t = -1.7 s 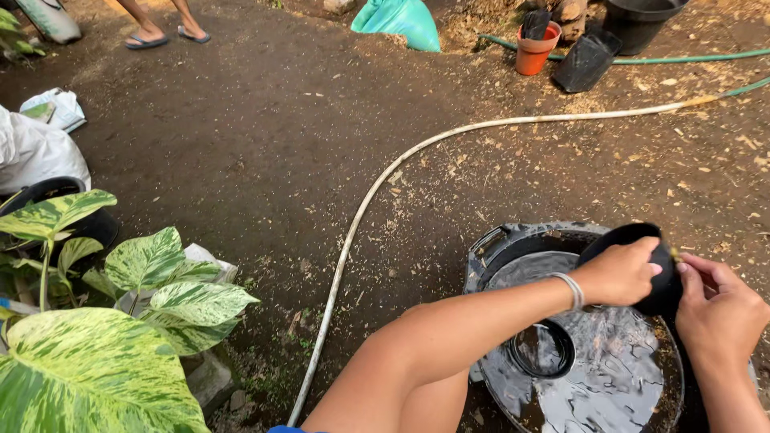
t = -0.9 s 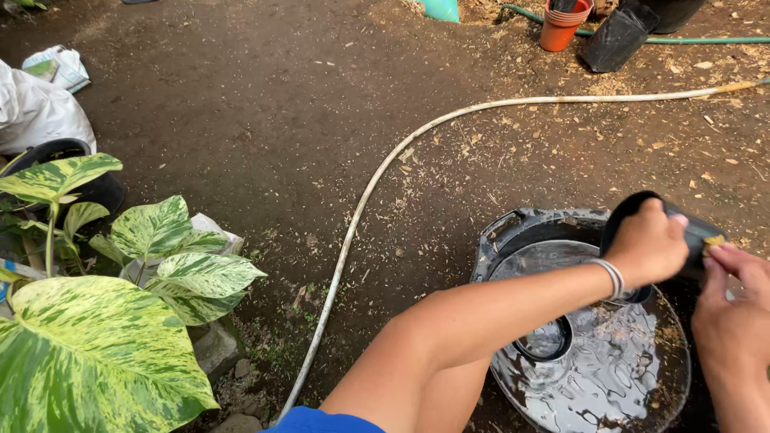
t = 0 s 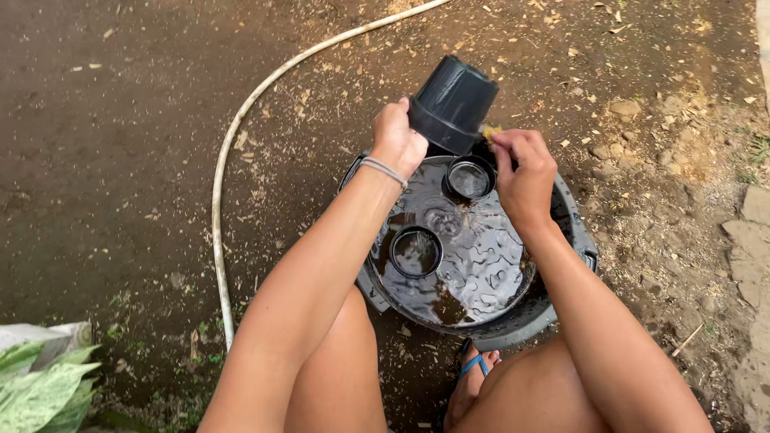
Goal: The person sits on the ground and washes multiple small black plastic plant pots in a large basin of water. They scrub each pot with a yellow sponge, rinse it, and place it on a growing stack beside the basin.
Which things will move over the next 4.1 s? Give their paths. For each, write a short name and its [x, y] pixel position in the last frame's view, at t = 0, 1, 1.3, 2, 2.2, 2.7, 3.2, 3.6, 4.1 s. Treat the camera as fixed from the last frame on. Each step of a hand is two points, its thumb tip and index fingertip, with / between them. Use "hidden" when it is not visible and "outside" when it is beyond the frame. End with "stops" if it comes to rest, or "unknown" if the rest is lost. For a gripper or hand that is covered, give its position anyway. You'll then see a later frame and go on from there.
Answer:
small black plastic plant pot: [454, 103] [513, 142] [515, 139] [504, 144] [514, 162] [450, 168] [466, 203] [470, 191] [497, 189]
small yellow sponge: [491, 132] [548, 158] [581, 138] [564, 150] [545, 150] [505, 150] [491, 165] [494, 206] [501, 193]
left hand: [403, 94]/[410, 94] [464, 138]/[480, 136] [465, 130]/[483, 127] [467, 114]/[487, 120] [477, 100]/[488, 129] [439, 96]/[440, 115] [474, 144]/[471, 153] [453, 129]/[448, 145] [488, 146]/[482, 149]
right hand: [493, 141]/[495, 132] [550, 174]/[558, 170] [577, 146]/[583, 146] [561, 163]/[568, 156] [583, 148]/[582, 137] [514, 156]/[515, 155] [498, 176]/[508, 174] [519, 223]/[520, 216] [515, 214]/[512, 206]

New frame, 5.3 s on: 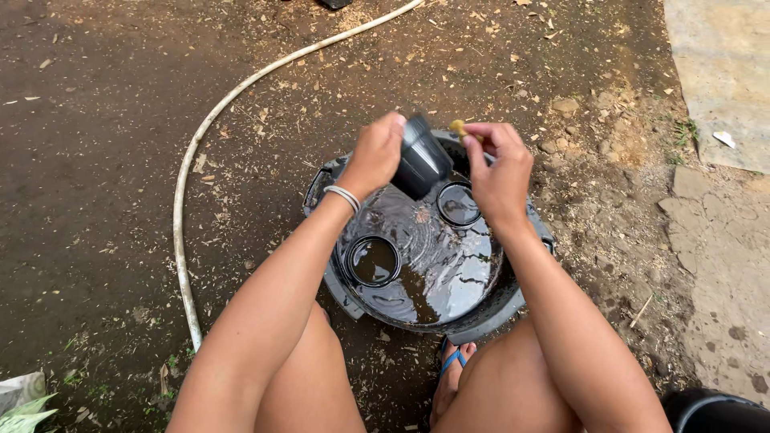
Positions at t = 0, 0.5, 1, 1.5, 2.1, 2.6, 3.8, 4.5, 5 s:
small black plastic plant pot: [420, 158] [461, 182] [451, 187] [454, 180] [435, 169] [413, 107] [417, 115] [452, 200] [441, 149]
small yellow sponge: [458, 127] [475, 131] [457, 140] [475, 139] [446, 135] [417, 156] [470, 136] [458, 148] [482, 171]
left hand: [402, 119]/[403, 128] [457, 174]/[465, 156] [455, 173]/[462, 151] [458, 188]/[464, 170] [424, 127]/[453, 141] [368, 93]/[384, 83] [392, 118]/[403, 108] [448, 143]/[442, 157] [464, 189]/[465, 177]
right hand: [465, 136]/[464, 127] [483, 138]/[482, 133] [466, 153]/[468, 148] [480, 150]/[478, 145] [451, 147]/[452, 134] [421, 165]/[419, 153] [469, 145]/[474, 141] [468, 158]/[468, 149] [483, 153]/[480, 158]

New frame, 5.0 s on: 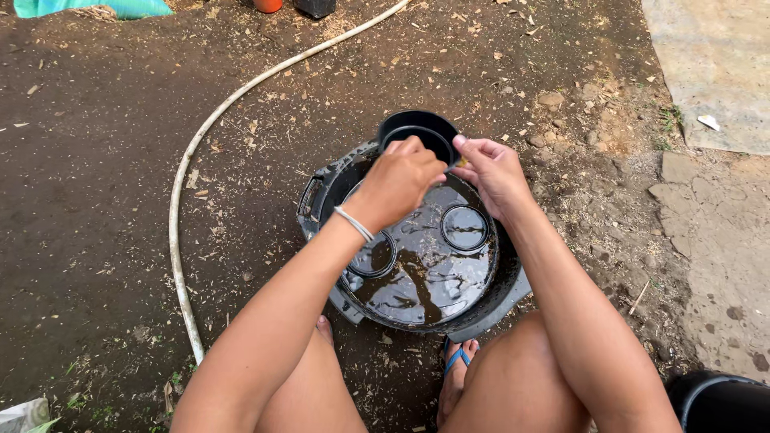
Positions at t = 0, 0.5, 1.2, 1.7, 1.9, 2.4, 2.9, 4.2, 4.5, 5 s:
small black plastic plant pot: [419, 140] [415, 119] [402, 129] [391, 119] [403, 131] [410, 136] [352, 152] [369, 176] [371, 171] [390, 163]
small yellow sponge: [463, 161] [452, 142] [431, 108] [382, 158] [419, 131] [399, 172] [442, 169] hidden hidden hidden
left hand: [444, 179]/[443, 166] [362, 107]/[410, 115] [356, 99]/[401, 103] [338, 101]/[387, 105] [354, 112]/[401, 118] [360, 107]/[403, 118] [360, 139]/[317, 132] [378, 146]/[362, 156] [385, 157]/[350, 156] [397, 197]/[396, 143]
right hand: [463, 142]/[461, 148] [449, 140]/[457, 143] [442, 130]/[435, 113] [397, 164]/[392, 154] [425, 142]/[428, 132] [409, 178]/[401, 170] [441, 149]/[435, 157] [377, 164]/[385, 153] [383, 178]/[392, 167] [424, 176]/[438, 166]

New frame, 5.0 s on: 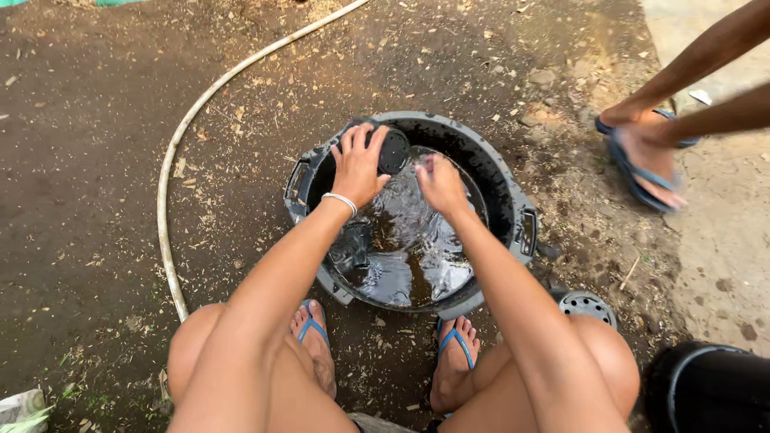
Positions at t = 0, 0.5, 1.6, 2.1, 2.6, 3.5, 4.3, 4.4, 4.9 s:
small black plastic plant pot: [378, 148] [444, 132] outside outside hidden hidden [626, 354] stops
small black plastic plant pot: [349, 245] [349, 245] [349, 245] [349, 245] [315, 239] [355, 215] [353, 175] [337, 179] [319, 176]
small black plastic plant pot: hidden hidden hidden hidden hidden [368, 213] [360, 174] [359, 165] [402, 143]
left hand: [386, 180]/[383, 128] [421, 176]/[421, 111] [334, 168]/[309, 127] [316, 189]/[295, 160] [314, 260]/[292, 223] [329, 165]/[339, 164] [304, 134]/[319, 135] [293, 133]/[313, 134] [248, 144]/[269, 132]
right hand: [411, 160]/[424, 150] [434, 153]/[476, 110] outside outside [575, 225]/[620, 194] [328, 207]/[373, 171] [321, 176]/[345, 126] [323, 176]/[341, 122] [368, 115]/[421, 111]

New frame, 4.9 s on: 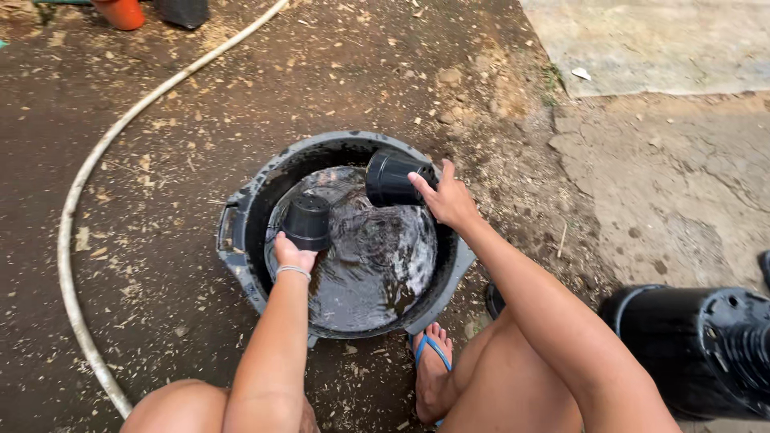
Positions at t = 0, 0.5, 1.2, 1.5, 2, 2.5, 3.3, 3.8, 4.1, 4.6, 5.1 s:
small yellow sponge: hidden hidden hidden hidden [360, 251] [382, 164] [322, 155] [311, 145] [319, 134] [324, 134] hidden
small black plastic plant pot: [308, 221] [308, 250] [303, 242] [295, 229] [301, 177] [313, 177] [290, 114] [289, 111] [271, 107] [273, 104] [319, 155]
small black plastic plant pot: [398, 179] [370, 192] [370, 192] [370, 192] [370, 192] hidden hidden hidden hidden hidden hidden
left hand: [280, 220]/[296, 203] [285, 243]/[294, 265] [286, 233]/[304, 235] [275, 237]/[297, 228] [259, 172]/[291, 165] [258, 120]/[312, 123] [231, 97]/[275, 90] [228, 106]/[259, 99] [218, 113]/[245, 100] [227, 110]/[260, 97] [272, 114]/[301, 122]
right hand: [410, 177]/[446, 161] [378, 263]/[383, 238] [340, 289]/[340, 276] [332, 296]/[339, 282] [353, 254]/[343, 251] [386, 168]/[375, 146] [339, 166]/[324, 155] [320, 164]/[315, 151] [327, 151]/[326, 137] [322, 139]/[324, 129] [348, 121]/[342, 116]

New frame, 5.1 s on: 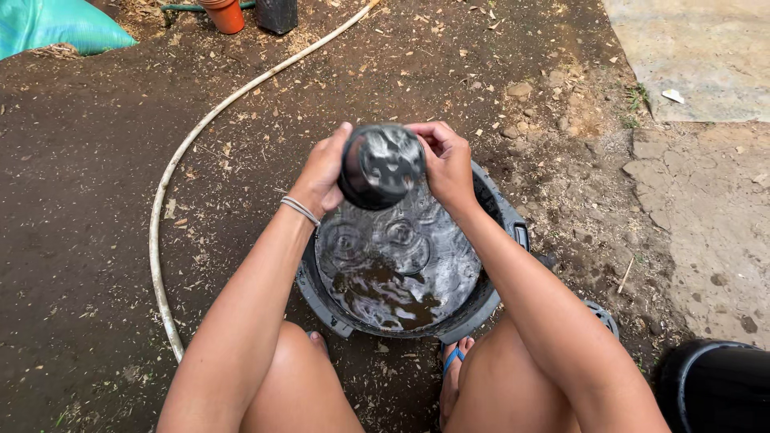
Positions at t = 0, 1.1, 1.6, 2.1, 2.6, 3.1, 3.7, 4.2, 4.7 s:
small yellow sponge: hidden [376, 161] [358, 155] [381, 144] [402, 133] [399, 140] [396, 149] [377, 156] hidden
small black plastic plant pot: [381, 166] [408, 157] [364, 139] [336, 121] [364, 144] [397, 166] [388, 182] [368, 163] [390, 174]
left hand: [344, 124]/[369, 133] [332, 119]/[385, 147] [329, 137]/[338, 132] [296, 135]/[311, 120] [326, 135]/[349, 127] [363, 132]/[379, 142] [369, 130]/[367, 152] [347, 116]/[348, 135] [375, 126]/[373, 144]
right hand: [411, 136]/[407, 132] [385, 182]/[381, 175] [375, 174]/[357, 151] [388, 156]/[385, 139] [406, 140]/[406, 134] [423, 140]/[420, 134] [410, 154]/[406, 147] [388, 166]/[382, 158] [400, 149]/[392, 140]

